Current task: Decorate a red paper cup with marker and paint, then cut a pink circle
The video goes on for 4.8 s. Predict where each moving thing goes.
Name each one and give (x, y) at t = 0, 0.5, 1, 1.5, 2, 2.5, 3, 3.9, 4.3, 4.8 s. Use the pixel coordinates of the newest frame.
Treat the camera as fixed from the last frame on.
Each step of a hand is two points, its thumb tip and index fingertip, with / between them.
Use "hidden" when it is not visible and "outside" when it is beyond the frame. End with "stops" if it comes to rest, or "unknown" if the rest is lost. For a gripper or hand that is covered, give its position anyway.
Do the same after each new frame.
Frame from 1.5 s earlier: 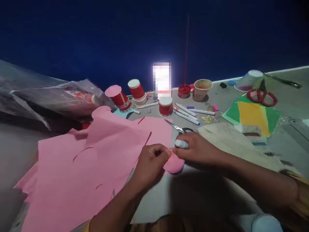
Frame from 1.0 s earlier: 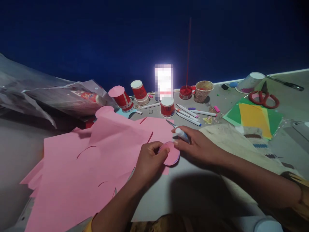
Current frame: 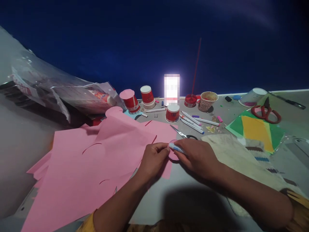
left hand: (171, 150)/(177, 151) (171, 148)/(174, 156) (169, 148)/(172, 155) (170, 144)/(173, 153) (168, 148)/(170, 156) (168, 147)/(167, 156) (169, 148)/(172, 155) (170, 149)/(166, 162) (169, 150)/(173, 157) (170, 149)/(175, 154)
right hand: (175, 151)/(173, 146) (177, 149)/(175, 146) (175, 151)/(175, 150) (176, 151)/(176, 150) (175, 152)/(175, 150) (176, 153)/(175, 155) (176, 151)/(175, 148) stops

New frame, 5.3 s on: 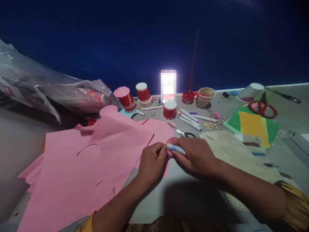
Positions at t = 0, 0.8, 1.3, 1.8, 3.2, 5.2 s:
white and blue glue tube: (176, 149) (177, 149) (178, 148) (176, 150) (176, 149) (192, 117)
left hand: (166, 146)/(169, 157) (166, 147)/(169, 159) (167, 150)/(166, 160) (166, 149)/(163, 161) (167, 150)/(170, 158) (176, 106)/(166, 100)
right hand: (171, 151)/(171, 146) (171, 152)/(172, 147) (173, 151)/(173, 145) (172, 152)/(173, 146) (171, 151)/(172, 146) (193, 116)/(191, 116)

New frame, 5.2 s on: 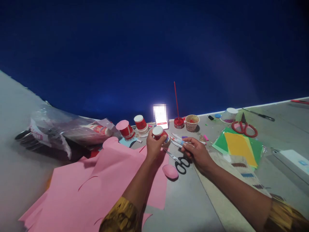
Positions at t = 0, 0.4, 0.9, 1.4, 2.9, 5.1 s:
white and blue glue tube: (182, 143) (183, 143) (184, 147) (160, 160) (160, 159) (167, 107)
red paper cup: (160, 135) (153, 156) (144, 168) (148, 171) (147, 170) hidden
left hand: (168, 135)/(160, 129) (146, 149)/(154, 145) (150, 169)/(146, 157) (153, 182)/(153, 167) (152, 176)/(149, 162) unknown
right hand: (182, 143)/(183, 141) (182, 142)/(183, 141) (180, 146)/(182, 146) (154, 164)/(154, 162) (155, 163)/(156, 162) (163, 110)/(167, 111)

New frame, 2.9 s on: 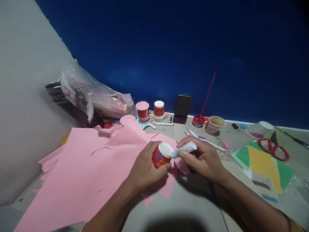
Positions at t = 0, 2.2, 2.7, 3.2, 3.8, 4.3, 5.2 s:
white and blue glue tube: (184, 150) (195, 99) (203, 138) (188, 156) (188, 159) (192, 146) (198, 149)
red paper cup: (162, 156) hidden (164, 153) (166, 159) (171, 169) (176, 172) (166, 158)
right hand: (179, 151)/(178, 151) (189, 100)/(193, 103) (195, 140)/(200, 139) (179, 160)/(180, 156) (180, 162)/(181, 160) (183, 147)/(186, 150) (190, 153)/(191, 149)

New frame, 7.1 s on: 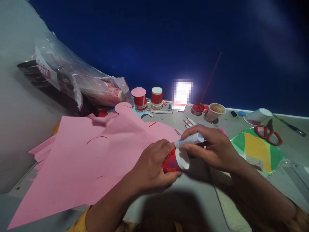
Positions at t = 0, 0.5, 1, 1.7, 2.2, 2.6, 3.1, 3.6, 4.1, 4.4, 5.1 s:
pink paper circle: (183, 154) (183, 154) (183, 154) (183, 154) (183, 154) (183, 154) (183, 154) (183, 154) (183, 154) (183, 154) (182, 144)
white and blue glue tube: (189, 140) (194, 142) hidden hidden (212, 143) (218, 143) (196, 117) (185, 128) (184, 129) (183, 134) (187, 127)
red paper cup: (175, 160) (175, 163) (174, 164) (170, 162) (174, 163) (168, 150) (154, 139) (158, 140) (163, 146) (163, 147) (162, 143)
left hand: (176, 171)/(178, 155) (178, 176)/(182, 157) (178, 179)/(182, 159) (178, 179)/(179, 164) (180, 183)/(183, 156) (175, 163)/(175, 143) (164, 141)/(157, 130) (167, 143)/(159, 130) (172, 150)/(163, 136) (171, 151)/(163, 137) (170, 148)/(162, 134)
right hand: (182, 144)/(183, 142) (182, 144)/(185, 144) (184, 154)/(185, 149) (191, 174)/(188, 164) (185, 143)/(188, 142) (187, 143)/(190, 144) (190, 122)/(185, 118) (185, 127)/(182, 128) (185, 126)/(182, 128) (183, 129)/(183, 132) (184, 144)/(188, 146)

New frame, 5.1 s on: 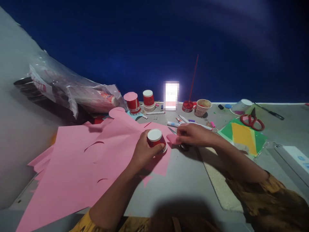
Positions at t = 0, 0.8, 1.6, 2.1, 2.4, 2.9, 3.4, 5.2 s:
pink paper circle: (173, 139) (165, 132) (164, 137) stops
red paper cup: (156, 141) (163, 142) (164, 145) stops
left hand: (163, 144)/(156, 133) (154, 134)/(157, 131) (159, 139)/(155, 144) (156, 136)/(153, 140) (157, 134)/(156, 129) (160, 131)/(157, 138) (161, 133)/(159, 130) unknown
right hand: (177, 139)/(180, 140) (172, 127)/(178, 132) (167, 134)/(174, 136) (167, 131)/(173, 135) (165, 125)/(169, 132) (161, 127)/(170, 133) (161, 128)/(169, 134) (166, 144)/(162, 133)

